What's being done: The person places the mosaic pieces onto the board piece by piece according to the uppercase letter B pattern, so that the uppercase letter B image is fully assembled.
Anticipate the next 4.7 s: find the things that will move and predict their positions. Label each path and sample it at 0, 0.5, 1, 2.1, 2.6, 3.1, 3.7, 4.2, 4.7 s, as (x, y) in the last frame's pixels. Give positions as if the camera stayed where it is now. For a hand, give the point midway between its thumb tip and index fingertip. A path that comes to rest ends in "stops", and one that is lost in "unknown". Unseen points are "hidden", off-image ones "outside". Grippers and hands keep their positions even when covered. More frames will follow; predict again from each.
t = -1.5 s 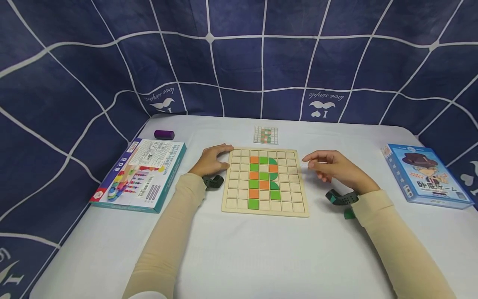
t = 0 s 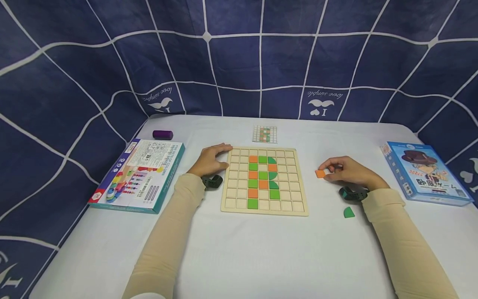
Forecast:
orange square tile: (320, 174) (320, 172) (309, 168) (273, 184) (269, 194) (266, 202) stops
right hand: (322, 176) (322, 175) (311, 171) (277, 187) (272, 197) (269, 206) (267, 208) (273, 207) (307, 203)

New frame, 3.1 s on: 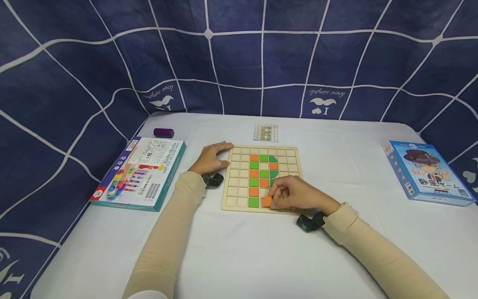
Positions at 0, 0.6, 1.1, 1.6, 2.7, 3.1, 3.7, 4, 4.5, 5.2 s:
green quarter-circle tile: (350, 212) (350, 212) (350, 212) (350, 212) (351, 211) (348, 205) (333, 200) (320, 197) (301, 192) (281, 199)
right hand: (270, 205) (268, 207) (274, 206) (308, 202) (352, 215) (351, 207) (334, 199) (323, 197) (304, 192) (284, 199)

